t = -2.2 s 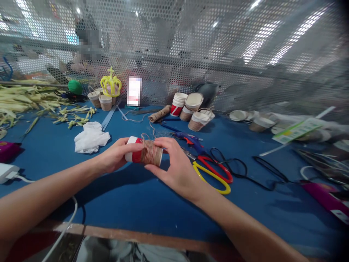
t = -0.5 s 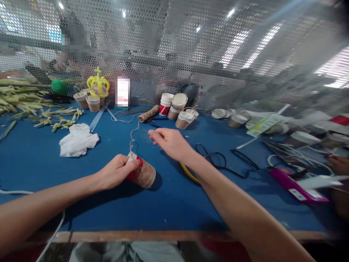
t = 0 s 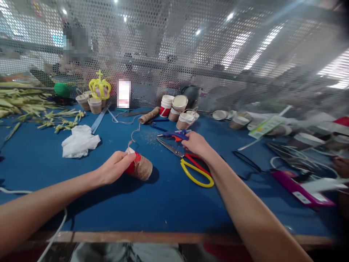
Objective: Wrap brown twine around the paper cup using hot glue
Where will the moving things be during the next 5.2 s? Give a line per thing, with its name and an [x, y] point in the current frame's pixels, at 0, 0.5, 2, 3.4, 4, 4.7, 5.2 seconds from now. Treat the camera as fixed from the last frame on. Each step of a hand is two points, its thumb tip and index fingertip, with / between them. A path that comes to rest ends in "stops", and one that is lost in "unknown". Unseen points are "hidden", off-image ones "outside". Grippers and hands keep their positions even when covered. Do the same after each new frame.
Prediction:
red and white paper cup wrapped in twine: [139, 166] [134, 157] stops
blue hot glue gun: [179, 135] [175, 142] [167, 159] [166, 161] [168, 155] stops
left hand: [138, 153]/[136, 170] [130, 146]/[129, 160] [132, 146]/[135, 159] [132, 145]/[135, 160] [131, 146]/[125, 163] [131, 148]/[127, 163] [131, 147]/[129, 164]
right hand: [181, 142]/[181, 140] [164, 153]/[161, 154] [161, 166]/[160, 167] [161, 165]/[160, 169] [161, 165]/[166, 175] [160, 164]/[166, 173] [161, 163]/[163, 168]

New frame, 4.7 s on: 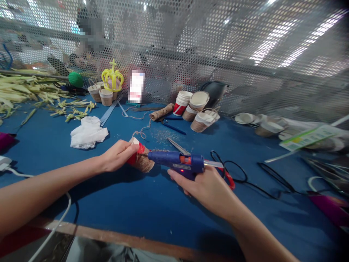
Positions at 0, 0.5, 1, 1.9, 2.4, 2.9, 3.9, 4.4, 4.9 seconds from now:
blue hot glue gun: [179, 161] [180, 161] [180, 156] [180, 160] [175, 168] [176, 167] [177, 155] [177, 148] [190, 135]
left hand: [140, 145]/[134, 161] [140, 144]/[135, 162] [139, 146]/[129, 160] [140, 145]/[134, 160] [141, 140]/[151, 155] [141, 142]/[148, 156] [138, 145]/[129, 159] stops
right hand: [171, 168]/[177, 178] [173, 167]/[174, 173] [170, 163]/[176, 172] [171, 168]/[173, 175] [169, 172]/[168, 175] [169, 171]/[171, 177] [169, 162]/[178, 176] [169, 158]/[176, 169] [187, 137]/[191, 145]

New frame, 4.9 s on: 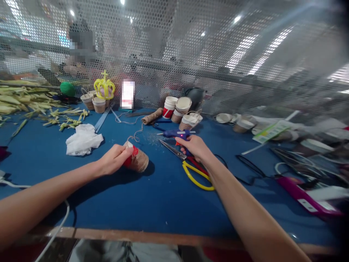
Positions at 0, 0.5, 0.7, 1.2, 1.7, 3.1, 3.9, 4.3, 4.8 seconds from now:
red and white paper cup wrapped in twine: [136, 159] [137, 160] [138, 161] [140, 162] [143, 173] [144, 179] [145, 180] stops
brown twine strand: [136, 133] [136, 133] [136, 133] [140, 139] [150, 151] [155, 156] [151, 157] [150, 157] [148, 150]
left hand: [134, 148]/[125, 160] [134, 149]/[124, 161] [136, 152]/[126, 164] [140, 157]/[129, 170] [142, 153]/[138, 171] [144, 158]/[140, 177] [144, 161]/[132, 179] [144, 163]/[133, 183] [143, 162]/[133, 184]
right hand: [176, 138]/[180, 145] [172, 134]/[175, 138] [142, 138]/[141, 146] [139, 145]/[137, 145] [157, 149]/[156, 139] [159, 149]/[158, 144] [153, 154]/[150, 150] [149, 157]/[147, 153] [145, 160]/[142, 157]

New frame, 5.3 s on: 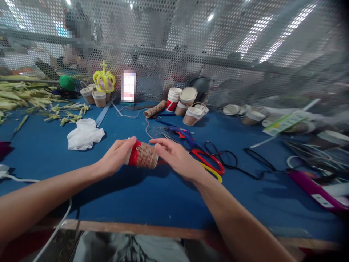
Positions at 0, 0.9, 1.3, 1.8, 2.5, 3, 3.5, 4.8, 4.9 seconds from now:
red and white paper cup wrapped in twine: [141, 155] [143, 148] [144, 148] [140, 149] [145, 163] [142, 160] [141, 156] [137, 152] [137, 152]
blue hot glue gun: [183, 135] [183, 135] [183, 135] [183, 135] [183, 135] [183, 135] [183, 133] [171, 156] [171, 156]
brown twine strand: [149, 134] [146, 129] [146, 129] [146, 129] [136, 136] [138, 128] stops
left hand: [137, 137]/[141, 153] [144, 155]/[150, 150] [143, 155]/[149, 151] [139, 135]/[143, 140] [148, 156]/[142, 161] [145, 147]/[145, 155] [142, 145]/[141, 155] [139, 140]/[144, 149] [139, 140]/[145, 148]
right hand: [152, 145]/[148, 143] [148, 152]/[149, 139] [148, 152]/[148, 140] [146, 158]/[146, 142] [150, 146]/[139, 142] [181, 123]/[175, 122] [182, 135]/[182, 135] [168, 161]/[166, 163] [168, 162]/[168, 163]

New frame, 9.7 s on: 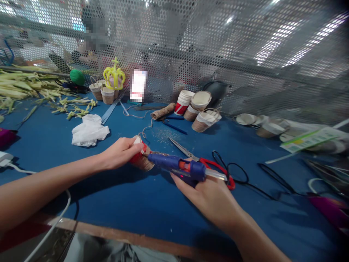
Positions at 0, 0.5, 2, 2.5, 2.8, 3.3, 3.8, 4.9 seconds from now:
blue hot glue gun: [180, 167] [181, 165] [183, 156] [183, 157] [184, 159] [183, 159] [182, 162] hidden
left hand: [145, 145]/[149, 155] [144, 146]/[148, 155] [144, 148]/[141, 159] [142, 149]/[140, 160] [142, 149]/[140, 159] [143, 148]/[140, 159] [144, 147]/[144, 157] [144, 146]/[144, 157]
right hand: [177, 171]/[175, 175] [177, 170]/[173, 174] [177, 162]/[178, 171] [176, 166]/[190, 186] [176, 168]/[189, 187] [176, 166]/[175, 173] [178, 168]/[178, 177] unknown

